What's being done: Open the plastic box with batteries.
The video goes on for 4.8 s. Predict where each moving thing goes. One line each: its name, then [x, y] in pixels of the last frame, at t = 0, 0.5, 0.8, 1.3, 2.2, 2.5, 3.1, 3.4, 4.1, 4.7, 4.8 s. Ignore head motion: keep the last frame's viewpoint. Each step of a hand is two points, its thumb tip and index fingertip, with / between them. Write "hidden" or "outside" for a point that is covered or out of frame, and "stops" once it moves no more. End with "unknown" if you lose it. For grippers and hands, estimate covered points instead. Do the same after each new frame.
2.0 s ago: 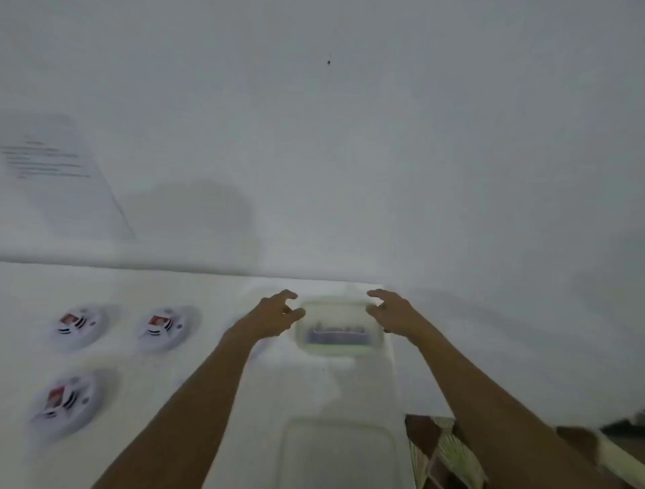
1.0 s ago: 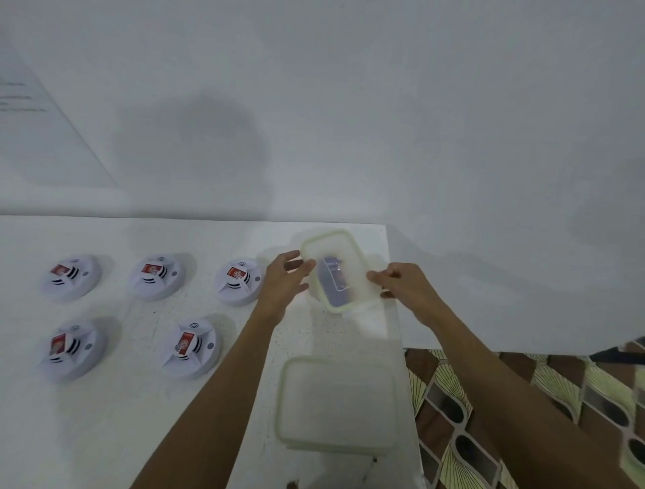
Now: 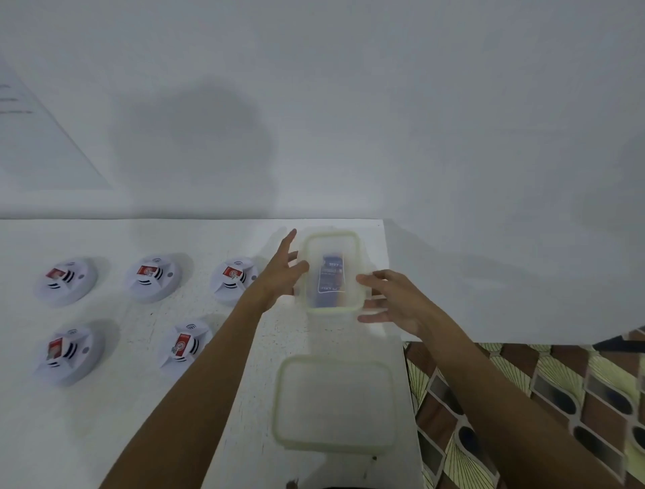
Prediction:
small green-rimmed lid: [332, 270] [334, 264] [332, 267] [329, 261] [336, 232] stops
left hand: [310, 262]/[295, 232] [310, 250]/[293, 240] [287, 247]/[281, 244] [272, 245]/[277, 244] [293, 235]/[298, 234] [290, 232]/[293, 232] [284, 377]/[287, 361] [280, 396]/[286, 373] [282, 385]/[278, 361] [299, 399]/[304, 372] [299, 396]/[304, 370]
right hand: [356, 279]/[361, 282] [362, 263]/[364, 246] [372, 252]/[376, 246] [381, 248]/[381, 253] [382, 233]/[375, 228] [383, 233]/[377, 225] [386, 373]/[378, 348] [389, 402]/[381, 370] [377, 387]/[392, 400] [362, 395]/[363, 365] [362, 395]/[364, 361]

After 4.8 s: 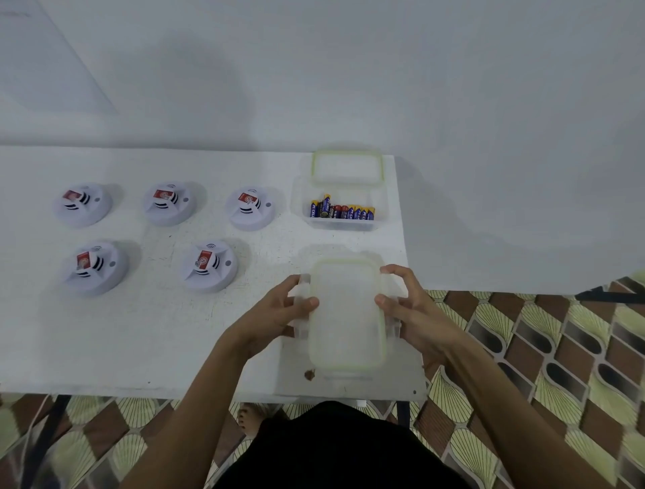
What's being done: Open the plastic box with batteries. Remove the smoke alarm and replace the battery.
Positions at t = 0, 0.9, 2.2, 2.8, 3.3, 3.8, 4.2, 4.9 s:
large clear plastic box: [347, 320] [341, 299] stops
large green-rimmed lid: [347, 315] [340, 293] [352, 140] [347, 164] stops
white round smoke alarm: [209, 266] [209, 266] [209, 266] [209, 266] [209, 266] [211, 264] [209, 264] [183, 243]
left hand: [319, 297]/[322, 280] [299, 292]/[292, 280] [296, 134]/[298, 119] [305, 157]/[302, 150] [273, 156]/[273, 151] [216, 283]/[205, 227] [213, 292]/[209, 231] [186, 273]/[181, 210]
right hand: [376, 297]/[377, 272] [393, 280]/[396, 266] [413, 136]/[404, 123] [395, 159]/[389, 152] [359, 156]/[355, 144] [235, 244]/[238, 240] [227, 254]/[221, 250] [167, 257]/[198, 219]

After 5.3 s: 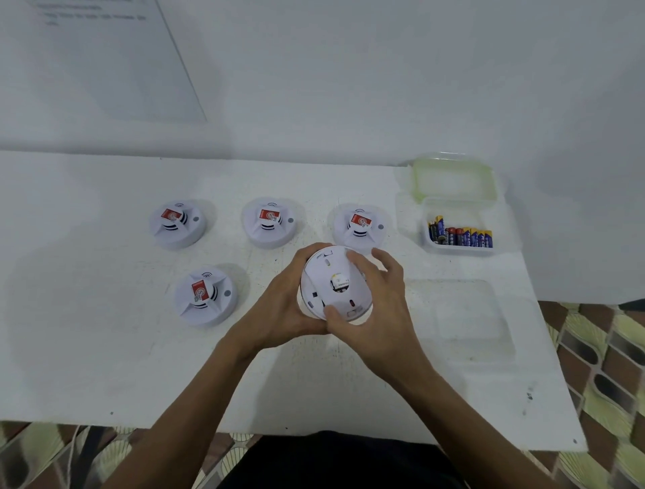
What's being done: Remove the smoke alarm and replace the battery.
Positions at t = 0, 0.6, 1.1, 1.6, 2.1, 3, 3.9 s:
white round smoke alarm: [336, 283] [326, 274] [315, 267] [315, 263] [321, 265] [375, 274] [431, 292]
white alarm mounting plate: [339, 282] [338, 272] [365, 285] [356, 290] [356, 290] hidden hidden
red AA battery: hidden hidden [323, 285] [323, 282] [330, 283] [455, 312] [450, 343]
red AA battery: hidden hidden [319, 276] [319, 273] [326, 274] [384, 283] [430, 304]
left hand: [341, 319]/[333, 247] [341, 307]/[328, 237] [326, 304]/[307, 233] [326, 302]/[304, 231] [339, 299]/[312, 229] [397, 312]/[366, 239] [465, 331]/[429, 251]
right hand: [322, 309]/[350, 253] [346, 262]/[353, 259] [363, 278]/[366, 278] [356, 264]/[356, 262] [337, 278]/[348, 271] [460, 302]/[467, 300] [448, 310]/[431, 306]

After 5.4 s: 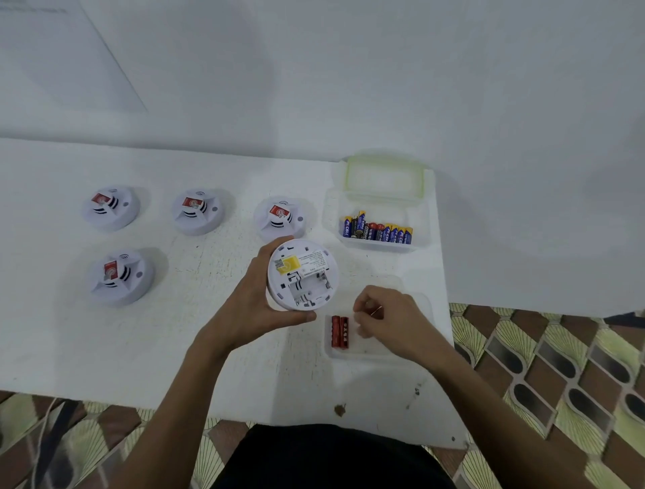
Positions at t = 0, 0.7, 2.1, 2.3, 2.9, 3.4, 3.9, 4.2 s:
white round smoke alarm: [302, 275] [293, 267] [288, 271] [287, 269] [291, 265] [285, 261] stops
blue and yellow AA battery: [361, 223] [361, 223] [303, 276] [299, 273] [298, 272] [293, 269] stops
blue and yellow AA battery: [347, 227] [347, 227] [347, 227] [347, 227] [347, 227] [350, 224] [301, 267] [299, 276]
left hand: [315, 313]/[295, 239] [307, 306]/[285, 233] [302, 304]/[285, 232] [303, 309]/[281, 233] [302, 302]/[280, 231] [297, 300]/[275, 230] [302, 291]/[270, 221] [301, 289]/[269, 224]
right hand: [359, 314]/[357, 316] [359, 222]/[372, 219] [311, 282]/[291, 277] [314, 270]/[287, 273] [348, 230]/[350, 210] [351, 224]/[355, 215] [309, 266]/[315, 257] [307, 274]/[313, 260]

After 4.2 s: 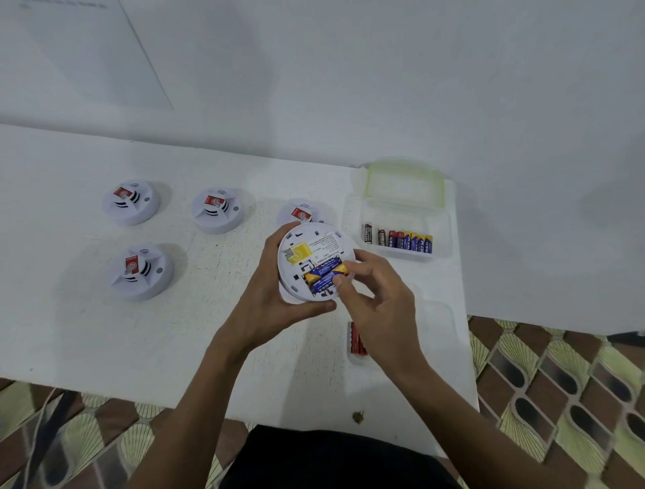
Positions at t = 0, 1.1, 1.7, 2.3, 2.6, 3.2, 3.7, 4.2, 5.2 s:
white round smoke alarm: [315, 262] [215, 265] [206, 267] [221, 272] [221, 271] [230, 269] [238, 267] [243, 265] [228, 267]
white alarm mounting plate: hidden [288, 280] [278, 263] [237, 262] [232, 268] [238, 266] [244, 265] hidden hidden
blue and yellow AA battery: [322, 269] [222, 270] [212, 274] [215, 280] hidden hidden hidden hidden hidden
blue and yellow AA battery: [329, 280] [224, 282] [212, 285] [215, 293] hidden hidden hidden hidden hidden
left hand: [335, 294]/[302, 227] [230, 303]/[206, 229] [218, 304]/[198, 232] [238, 308]/[215, 233] [235, 302]/[216, 233] [236, 302]/[227, 239] [256, 299]/[239, 230] [248, 294]/[233, 232] [228, 305]/[221, 223]
right hand: [338, 279]/[342, 265] [284, 281]/[295, 261] [275, 271]/[286, 275] [218, 272]/[244, 258] [207, 277]/[238, 251] [217, 278]/[241, 254] [227, 267]/[250, 252] [267, 264]/[269, 231] [261, 267]/[251, 237]

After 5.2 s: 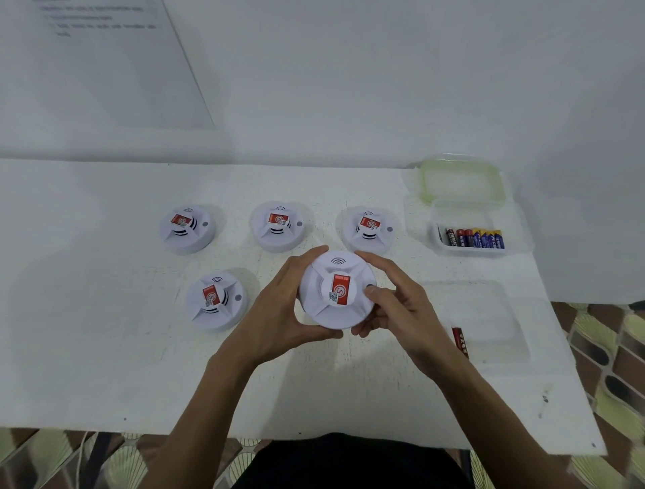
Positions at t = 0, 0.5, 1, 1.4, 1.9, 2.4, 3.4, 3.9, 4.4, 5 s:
left hand: [343, 329]/[328, 245] [339, 312]/[330, 248] [344, 313]/[327, 250] [352, 320]/[330, 252] [347, 328]/[328, 256] [348, 325]/[328, 256] [344, 330]/[328, 256] [347, 331]/[329, 256] [346, 330]/[324, 262] [353, 318]/[332, 269]
right hand: [370, 285]/[356, 255] [368, 285]/[356, 255] [359, 298]/[355, 255] [355, 323]/[357, 256] [357, 325]/[359, 260] [356, 325]/[358, 261] [354, 323]/[361, 262] [354, 323]/[360, 262] [355, 320]/[363, 270] [358, 314]/[362, 278]

